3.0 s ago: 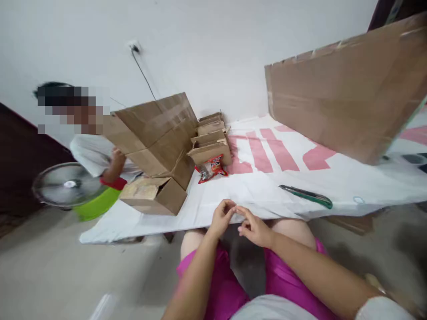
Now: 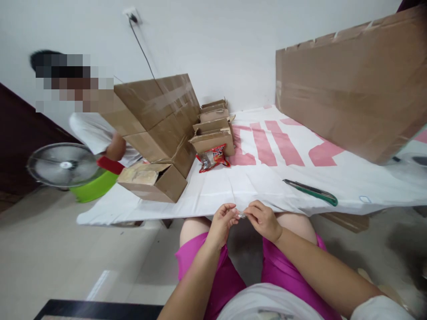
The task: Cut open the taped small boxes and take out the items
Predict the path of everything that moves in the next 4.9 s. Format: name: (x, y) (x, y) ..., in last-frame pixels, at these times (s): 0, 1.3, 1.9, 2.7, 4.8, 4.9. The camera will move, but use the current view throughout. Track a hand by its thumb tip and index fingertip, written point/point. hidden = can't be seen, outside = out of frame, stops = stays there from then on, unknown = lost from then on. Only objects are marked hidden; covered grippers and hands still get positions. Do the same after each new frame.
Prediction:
small taped cardboard box: (153, 181) (153, 181) (153, 181) (153, 181) (170, 190) (191, 192)
left hand: (237, 208)/(234, 206) (241, 214)/(233, 212) (241, 213)/(235, 212) (240, 217)/(244, 211) (170, 197)/(174, 195) (186, 202)/(191, 198)

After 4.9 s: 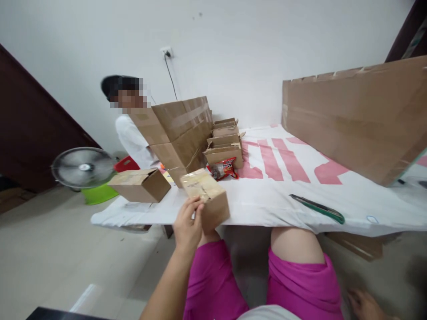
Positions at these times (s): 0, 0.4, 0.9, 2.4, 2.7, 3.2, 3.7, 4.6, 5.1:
small taped cardboard box: (206, 197) (253, 198) (260, 199) (257, 205) (257, 205) (257, 205) (258, 206) (262, 207) (257, 199)
green utility knife: (319, 208) (319, 208) (317, 208) (305, 185) (326, 190) (314, 205) stops
left hand: (201, 206)/(204, 203) (219, 198)/(219, 189) (236, 208)/(238, 200) (232, 207)/(234, 199) (231, 207)/(234, 199) (230, 207)/(233, 198) (231, 206)/(234, 198) (236, 209)/(239, 201) (228, 206)/(229, 198)
right hand: (344, 283)/(346, 291) (341, 266)/(339, 260) (322, 215)/(323, 203) (327, 182)/(315, 177) (343, 195)/(334, 186) (286, 171)/(282, 168) (253, 188)/(252, 190) (280, 196)/(281, 199) (333, 188)/(337, 191)

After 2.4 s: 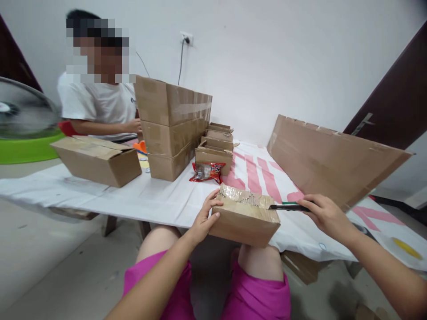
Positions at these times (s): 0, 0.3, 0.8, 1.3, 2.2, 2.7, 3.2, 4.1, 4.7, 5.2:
green utility knife: (291, 207) (298, 215) (292, 223) stops
purple tissue pack: hidden hidden hidden hidden hidden hidden hidden (248, 209) (243, 210) (255, 203)
left hand: (220, 213)/(223, 205) (220, 212)/(222, 205) (219, 212)/(222, 205) (219, 212)/(222, 205) (224, 216)/(228, 208) (216, 212)/(218, 203) (223, 216)/(225, 200) (218, 222)/(222, 232) (218, 220)/(227, 217) (228, 216)/(227, 212)
right hand: (305, 208)/(296, 202) (309, 222)/(303, 213) (272, 191)/(269, 188) (242, 198)/(241, 201) (269, 211)/(269, 215) (306, 214)/(307, 218) (315, 246)/(315, 241) (267, 215)/(257, 217) (254, 218)/(253, 220) (258, 195)/(258, 200)

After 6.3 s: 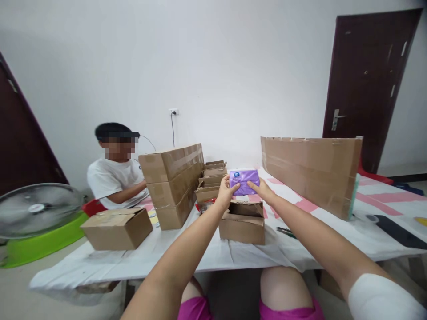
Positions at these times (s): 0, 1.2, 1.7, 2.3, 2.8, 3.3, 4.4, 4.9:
small taped cardboard box: (117, 228) (117, 228) (117, 228) (117, 228) (117, 228) (119, 231) (225, 229) (227, 228)
purple tissue pack: (244, 182) (222, 236) (215, 225) (216, 203) stops
left hand: (241, 182)/(232, 175) (214, 247)/(208, 236) (216, 230)/(202, 216) (217, 207)/(204, 201) (186, 215)/(180, 208) (123, 234)/(115, 230) (206, 219)/(204, 215) (195, 224)/(199, 219)
right hand: (246, 181)/(248, 176) (227, 245)/(232, 224) (227, 239)/(230, 220) (227, 242)/(226, 228) (228, 241)/(225, 233) (228, 241)/(226, 238) (251, 217)/(248, 215) (253, 215)/(249, 218)

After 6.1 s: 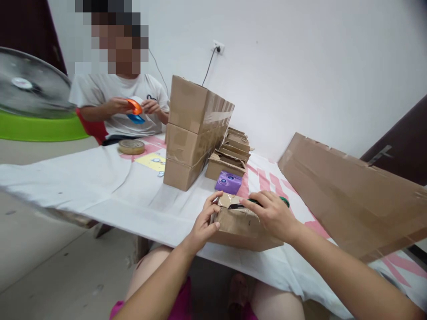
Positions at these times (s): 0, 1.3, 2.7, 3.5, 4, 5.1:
green utility knife: (260, 204) (273, 210) (312, 269) stops
left hand: (221, 223)/(222, 219) (221, 220)/(222, 216) (222, 215)/(226, 212) (224, 214)/(227, 212) stops
right hand: (258, 209)/(241, 202) (267, 212)/(254, 209) (252, 204)/(246, 201) (269, 211)/(265, 215) (271, 205)/(268, 208) (285, 208)/(283, 209)

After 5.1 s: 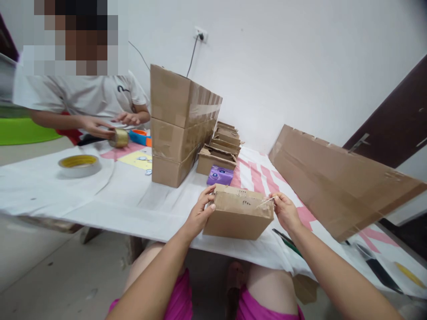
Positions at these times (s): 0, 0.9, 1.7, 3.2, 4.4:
small taped cardboard box: (238, 212) (242, 214) (239, 212) (246, 216) (251, 212)
green utility knife: (287, 241) (287, 241) hidden (291, 217) (275, 193)
left hand: (216, 204)/(218, 205) (220, 206)/(221, 205) (220, 206)/(221, 204) (256, 195)/(257, 197) (256, 183)/(251, 184)
right hand: (273, 196)/(272, 197) (258, 242)/(257, 219) (253, 214)/(257, 201) (282, 219)/(281, 210) (270, 196)/(271, 194)

